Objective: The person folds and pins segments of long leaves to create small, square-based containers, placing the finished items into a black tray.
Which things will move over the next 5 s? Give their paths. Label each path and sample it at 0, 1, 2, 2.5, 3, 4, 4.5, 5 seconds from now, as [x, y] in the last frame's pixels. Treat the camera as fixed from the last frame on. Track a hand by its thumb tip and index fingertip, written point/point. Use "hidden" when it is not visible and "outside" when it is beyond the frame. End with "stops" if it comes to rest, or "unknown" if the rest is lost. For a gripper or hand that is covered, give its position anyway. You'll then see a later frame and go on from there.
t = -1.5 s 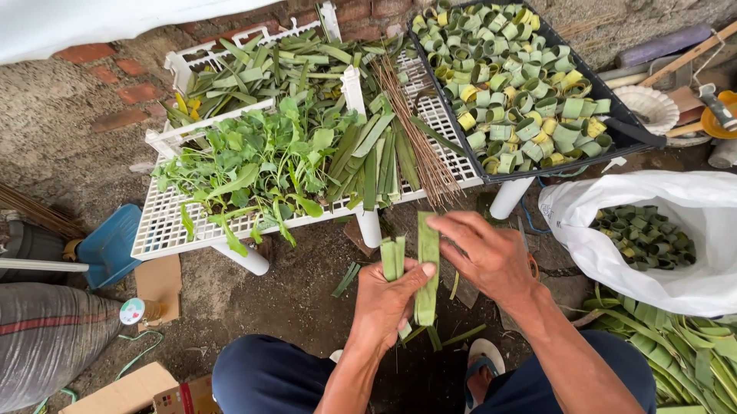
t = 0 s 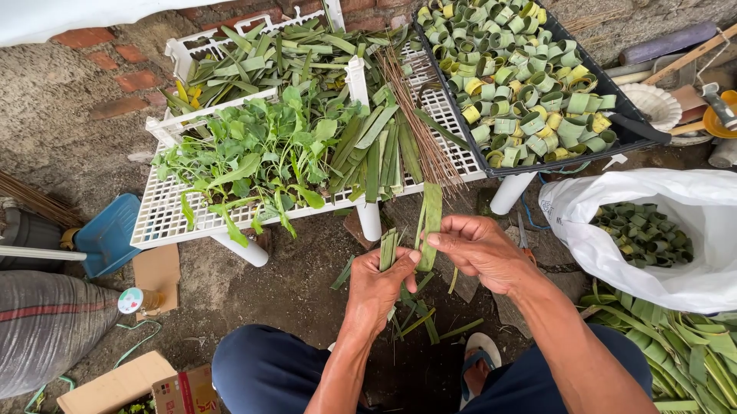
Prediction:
green leaf strip: [430, 228] [419, 237] [414, 249] [419, 247] [419, 251] [416, 249] [402, 237] [406, 232]
bunch of leaf strips: [388, 252] [387, 264] [370, 245] [382, 248] [382, 250] [382, 250] [366, 244] [380, 249]
left hand: [415, 252]/[418, 258] [419, 262]/[424, 269] [399, 243]/[389, 219] [408, 237]/[413, 233] [403, 237]/[416, 236] [425, 253]/[420, 250] [407, 241]/[400, 231] [414, 238]/[409, 226]
right hand: [434, 240]/[433, 246] [438, 223]/[430, 199] [422, 248]/[419, 235] [430, 247]/[422, 232] [425, 247]/[419, 240] [424, 249]/[422, 243] [428, 249]/[416, 226] [429, 253]/[418, 236]

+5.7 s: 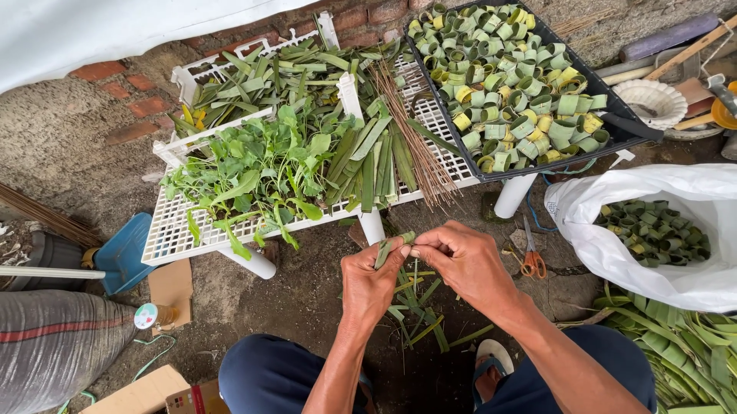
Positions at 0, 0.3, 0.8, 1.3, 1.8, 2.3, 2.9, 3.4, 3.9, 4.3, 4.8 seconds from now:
bunch of leaf strips: [383, 253] [368, 251] [372, 256] [374, 254] [374, 254] [419, 264] [424, 275] [370, 249] [380, 221] [382, 217] [367, 199]
left hand: [409, 248]/[411, 238] [402, 249]/[406, 241] [407, 260]/[414, 253] [408, 261]/[413, 255] [409, 261]/[412, 252] [402, 251]/[409, 245] [411, 254]/[417, 253] [399, 245]/[403, 240] [401, 221]/[408, 211] [390, 213]/[397, 199] [393, 199]/[394, 190]
right hand: [422, 249]/[415, 240] [420, 253]/[411, 248] [424, 250]/[415, 249] [422, 253]/[416, 255] [422, 253]/[411, 251] [426, 245]/[418, 238] [422, 251]/[418, 249] [446, 228]/[434, 224] [498, 153]/[497, 157] [495, 139]/[524, 113] [421, 183]/[423, 149]

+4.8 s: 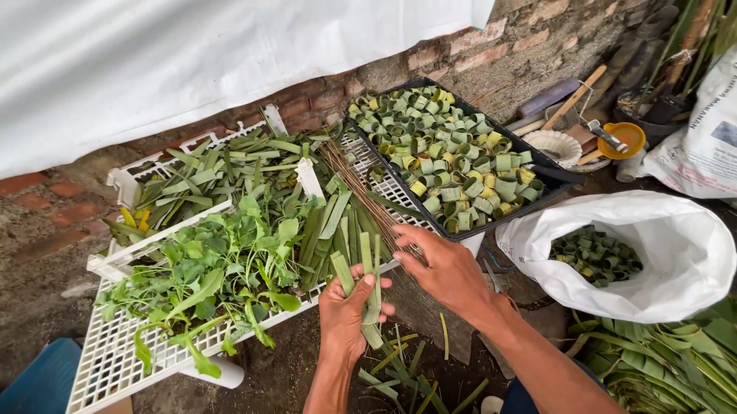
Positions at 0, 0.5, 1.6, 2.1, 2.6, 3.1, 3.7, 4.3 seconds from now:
green leaf strip: [371, 276] [404, 288] [408, 327] [410, 326] [391, 311] [393, 308] [398, 316] [400, 308]
bunch of leaf strips: [347, 282] [379, 295] [378, 326] [378, 324] [354, 304] [355, 305] [369, 306] [368, 302]
left hand: [374, 277]/[372, 268] [406, 288]/[414, 287] [412, 326]/[407, 337] [412, 327]/[414, 334] [378, 309]/[354, 277] [382, 307]/[381, 285] [383, 305]/[397, 305] [406, 318]/[390, 304]
right hand: [401, 257]/[396, 225] [399, 263]/[396, 256] [409, 282]/[400, 279] [417, 284]/[405, 277] [396, 316]/[390, 307] [398, 305]/[390, 297] [401, 310]/[396, 301] [405, 305]/[403, 298]

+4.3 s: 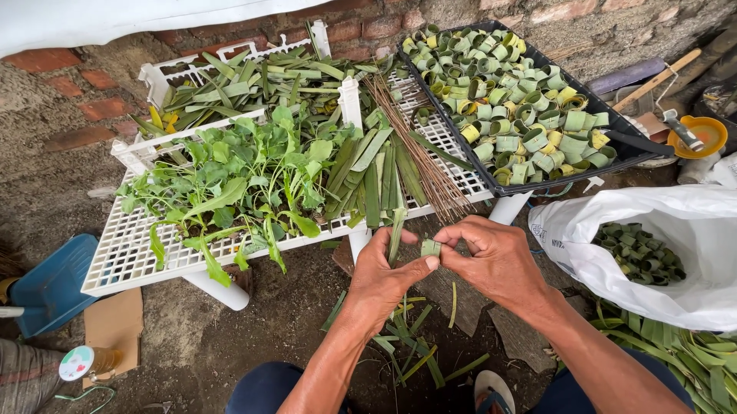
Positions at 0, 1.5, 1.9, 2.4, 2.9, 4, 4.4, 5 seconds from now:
green leaf strip: [431, 248] [433, 245] [427, 239] [433, 265] hidden hidden hidden hidden
green leaf strip: hidden hidden hidden hidden [377, 258] [410, 251] stops
bunch of leaf strips: [396, 236] [397, 245] [392, 245] [356, 267] [360, 252] [357, 241] [372, 251] [374, 249]
left hand: [437, 259]/[419, 244] [438, 257]/[435, 255] [431, 256]/[427, 256] [361, 240]/[371, 232] [383, 257]/[393, 251] [388, 248]/[381, 225] [397, 260]/[398, 231] [413, 267]/[407, 263]
right hand: [437, 246]/[437, 238] [459, 251]/[450, 238] [463, 235]/[462, 197] [450, 256]/[437, 247] [433, 241]/[416, 220] [415, 251]/[409, 235] [410, 255]/[405, 242] [422, 258]/[408, 245]

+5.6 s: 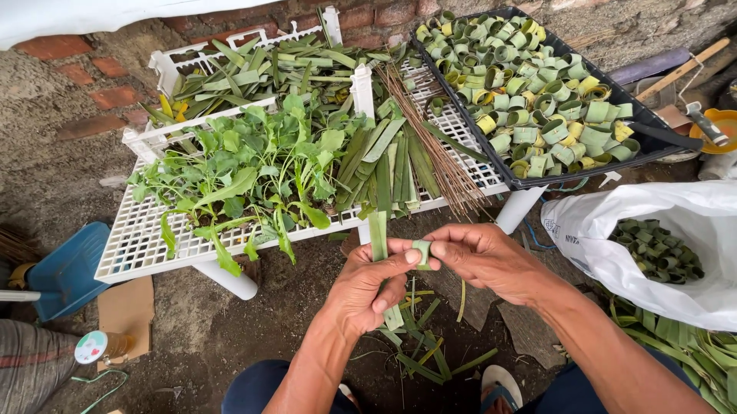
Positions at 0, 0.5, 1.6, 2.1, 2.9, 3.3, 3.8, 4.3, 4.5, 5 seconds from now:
green leaf strip: [421, 253] [414, 244] [407, 221] [406, 224] [414, 244] [416, 239] [419, 243] [419, 248] [418, 247] [413, 233]
bunch of leaf strips: [379, 241] [374, 238] [384, 236] [381, 236] [379, 254] [380, 249] [383, 252] [383, 256] [384, 255] [392, 249]
left hand: [419, 258]/[425, 245] [412, 248]/[414, 236] [407, 233]/[407, 217] [404, 240]/[412, 232] [410, 253]/[418, 246] [411, 249]/[415, 242] [415, 251]/[421, 246] [414, 256]/[422, 252] [413, 256]/[419, 250] [410, 247]/[419, 239]
right hand: [438, 247]/[422, 253] [454, 227]/[429, 222] [426, 245]/[414, 226] [421, 238]/[411, 225] [431, 244]/[419, 245] [432, 239]/[421, 242] [435, 240]/[423, 245] [431, 245]/[423, 250] [430, 246]/[424, 251] [427, 246]/[420, 243]

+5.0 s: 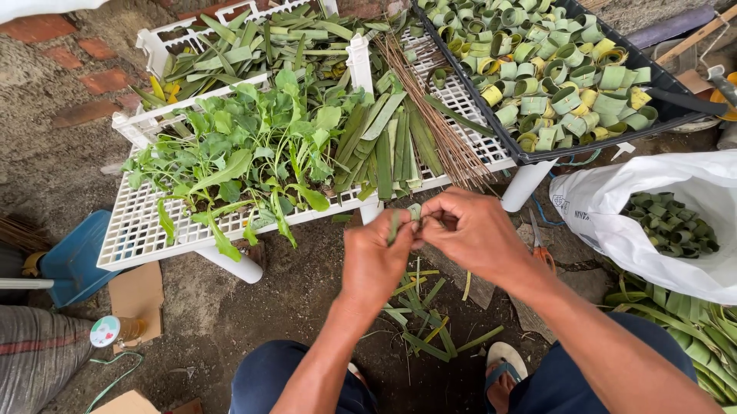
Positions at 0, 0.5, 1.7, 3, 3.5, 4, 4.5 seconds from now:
green leaf strip: [415, 213] [410, 206] [413, 192] [419, 223] [401, 243] hidden hidden
bunch of leaf strips: [393, 230] [405, 232] [376, 218] [433, 262] [412, 278] [480, 253] [459, 272]
left hand: [412, 228]/[420, 219] [395, 228]/[407, 220] [413, 206]/[411, 199] [437, 243]/[455, 241] [420, 264]/[424, 268] [418, 294]/[403, 270] [454, 273]/[454, 280]
right hand: [429, 226]/[422, 223] [421, 226]/[416, 223] [428, 200]/[419, 202] [446, 210]/[438, 203] [434, 249]/[423, 243] [511, 221]/[509, 221] [477, 238]/[473, 225]

